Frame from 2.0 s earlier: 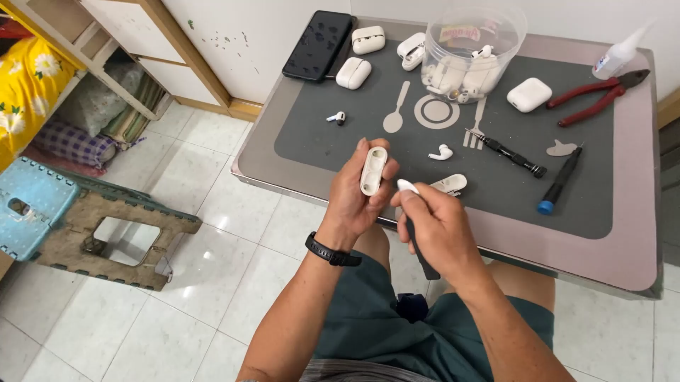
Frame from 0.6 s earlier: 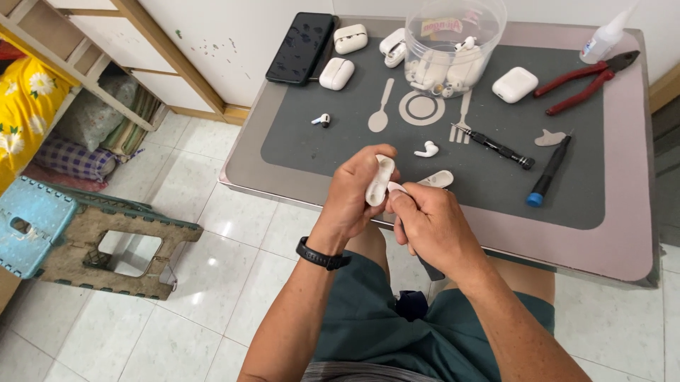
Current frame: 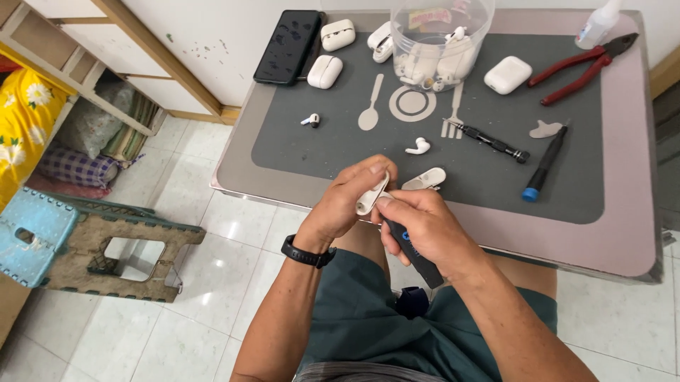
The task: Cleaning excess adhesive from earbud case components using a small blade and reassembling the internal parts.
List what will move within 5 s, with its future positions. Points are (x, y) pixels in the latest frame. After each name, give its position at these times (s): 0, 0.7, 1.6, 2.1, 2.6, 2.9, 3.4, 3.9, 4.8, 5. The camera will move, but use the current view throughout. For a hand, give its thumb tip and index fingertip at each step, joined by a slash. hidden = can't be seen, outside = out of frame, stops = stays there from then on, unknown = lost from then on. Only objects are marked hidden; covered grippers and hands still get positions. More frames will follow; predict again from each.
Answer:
white earbud case shell: (372, 194) (368, 185) (377, 180) (377, 178) (399, 176) (381, 197) (391, 182) (383, 177) (381, 170) (387, 167)
white inner case assembly with battery: (372, 194) (368, 185) (379, 179) (380, 177) hidden hidden hidden hidden (392, 158) (399, 154)
black-handled pry blade: (408, 244) (402, 242) (406, 231) (399, 232) (417, 237) (427, 238) (419, 228) (420, 213) (471, 165) (471, 165)
left hand: (383, 164)/(401, 178) (381, 157)/(399, 174) (372, 144)/(395, 156) (373, 146)/(392, 156) (395, 160)/(404, 169) (403, 164)/(418, 172) (393, 144)/(404, 177) (396, 138)/(406, 153) (387, 157)/(394, 138) (386, 162)/(385, 136)
right hand: (379, 199)/(377, 227) (375, 192)/(368, 219) (391, 195)/(385, 227) (379, 187)/(377, 221) (398, 190)/(400, 225) (397, 197)/(401, 228) (401, 187)/(411, 215) (403, 178)/(407, 209) (406, 173)/(403, 165) (414, 163)/(413, 159)

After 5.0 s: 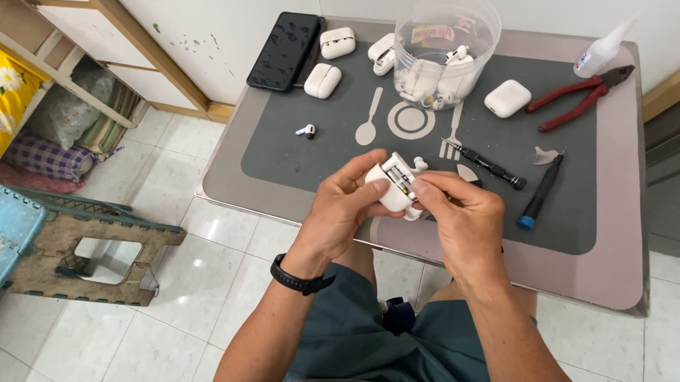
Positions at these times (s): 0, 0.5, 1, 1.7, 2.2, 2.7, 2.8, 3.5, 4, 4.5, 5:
white earbud case shell: (388, 189) (300, 175) stops
white inner case assembly with battery: (401, 175) (411, 169) (405, 174) (399, 180) (404, 179) (404, 189) (406, 193) (411, 198) (415, 208) (411, 205) (409, 206)
white earbud with black tip: (307, 131) (307, 131) (308, 129) (386, 156) (396, 166) (391, 178) (392, 181) (394, 188) stops
left hand: (387, 182)/(386, 154) (295, 163)/(289, 151) (310, 137)/(305, 136) (397, 172)/(404, 152) (393, 210)/(405, 149) (394, 202)/(398, 165) (394, 203)/(402, 168) (397, 213)/(402, 178) (396, 189)/(404, 187) (400, 190)/(404, 196) (396, 197)/(402, 190)
right hand: (416, 185)/(415, 181) (427, 179)/(427, 175) (426, 181)/(420, 175) (410, 182)/(415, 177) (424, 176)/(425, 171) (420, 190)/(423, 176) (422, 195)/(425, 181) (437, 194)/(438, 183) (432, 196)/(431, 182) (431, 196)/(429, 185) (429, 199)/(426, 187)

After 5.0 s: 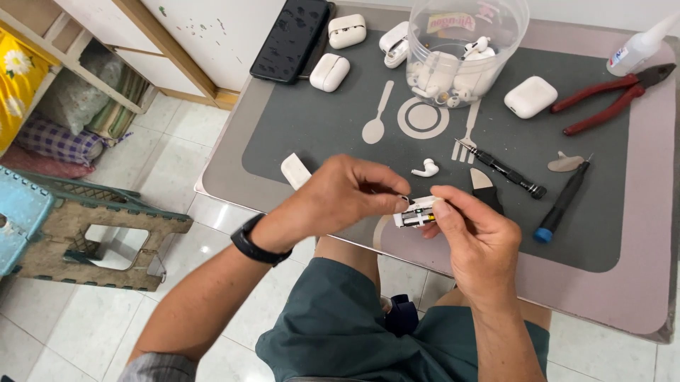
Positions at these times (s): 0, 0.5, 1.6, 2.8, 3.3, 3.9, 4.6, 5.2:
white earbud case shell: (295, 171) (295, 171) (308, 188) (400, 214) (407, 224) (394, 237) (392, 244) (431, 226)
white earbud with black tip: (405, 199) (351, 142) (293, 128) stops
left hand: (404, 204)/(410, 196) (357, 129)/(365, 121) (303, 196)/(314, 183) (396, 220)/(406, 178) (404, 245)/(411, 198) (386, 251)/(402, 216) (390, 262)/(402, 230) (423, 237)/(435, 214)
right hand: (439, 206)/(437, 192) (440, 207)/(438, 192) (438, 209)/(440, 199) (424, 220)/(427, 211) (426, 229)/(425, 213) (399, 256)/(409, 216) (391, 263)/(403, 227) (424, 244)/(444, 210)

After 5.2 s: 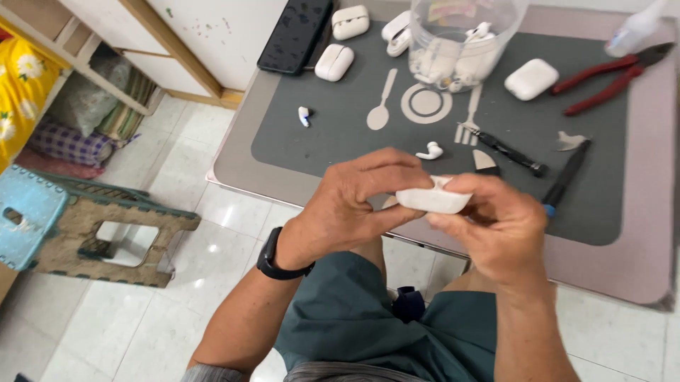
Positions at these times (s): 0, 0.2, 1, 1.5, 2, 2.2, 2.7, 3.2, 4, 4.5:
white earbud case shell: (433, 199) (484, 186) hidden hidden hidden hidden hidden hidden (339, 202) (360, 177)
white inner case assembly with battery: hidden hidden hidden hidden hidden hidden hidden hidden (341, 197) (360, 177)
black-handled pry blade: (488, 169) (488, 169) (488, 169) (488, 169) (488, 169) (488, 169) (488, 169) (488, 169) (488, 169) (531, 210)
left hand: (426, 207)/(437, 182) (472, 205)/(483, 174) unknown
right hand: (427, 221)/(447, 186) (470, 209)/(509, 164) unknown

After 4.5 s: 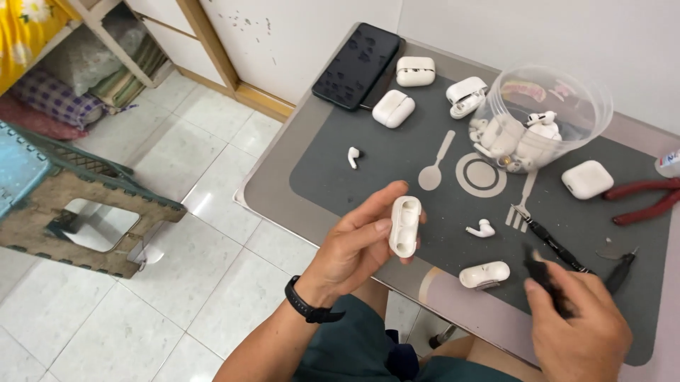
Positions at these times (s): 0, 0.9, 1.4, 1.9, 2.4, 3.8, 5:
white earbud case shell: (405, 226) (396, 232) (401, 235) (389, 235) (385, 243) (359, 213) (363, 203)
black-handled pry blade: (548, 285) (422, 278) (424, 277) (427, 298) (413, 315) (381, 274) hidden
left hand: (389, 224)/(403, 186) (386, 224)/(403, 195) (396, 231)/(409, 203) (391, 232)/(398, 208) (393, 236)/(393, 214) (359, 183)/(377, 184) (366, 181)/(376, 173)
right hand: (540, 279)/(547, 262) (415, 288)/(417, 250) (414, 281)/(405, 248) (402, 262)/(411, 290) (383, 270)/(382, 297) (365, 223)/(365, 260) (366, 210)/(367, 232)

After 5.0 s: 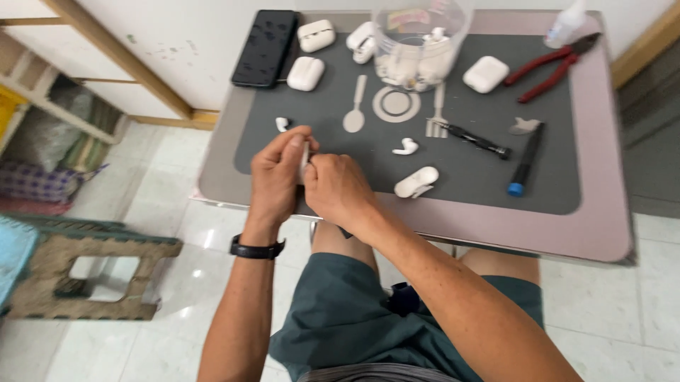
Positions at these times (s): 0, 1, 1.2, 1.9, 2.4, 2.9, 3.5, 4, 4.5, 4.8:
black-handled pry blade: hidden hidden hidden (328, 177) (329, 178) (325, 168) hidden hidden (470, 173) (470, 173)
left hand: (299, 138)/(307, 129) (313, 135)/(309, 118) (314, 130)/(308, 113) (281, 114)/(300, 120) (296, 115)/(307, 132) (313, 139)/(317, 121) (311, 134)/(312, 117) (292, 121)/(288, 101) (303, 111)/(333, 134) (305, 123)/(324, 131)
right hand: (308, 165)/(319, 186) (319, 169)/(324, 175) (325, 162)/(328, 172) (313, 174)/(311, 173) (316, 173)/(311, 170) (324, 170)/(329, 179) (320, 171)/(324, 168) (388, 139)/(394, 140) (495, 125)/(497, 112) (526, 126)/(528, 114)

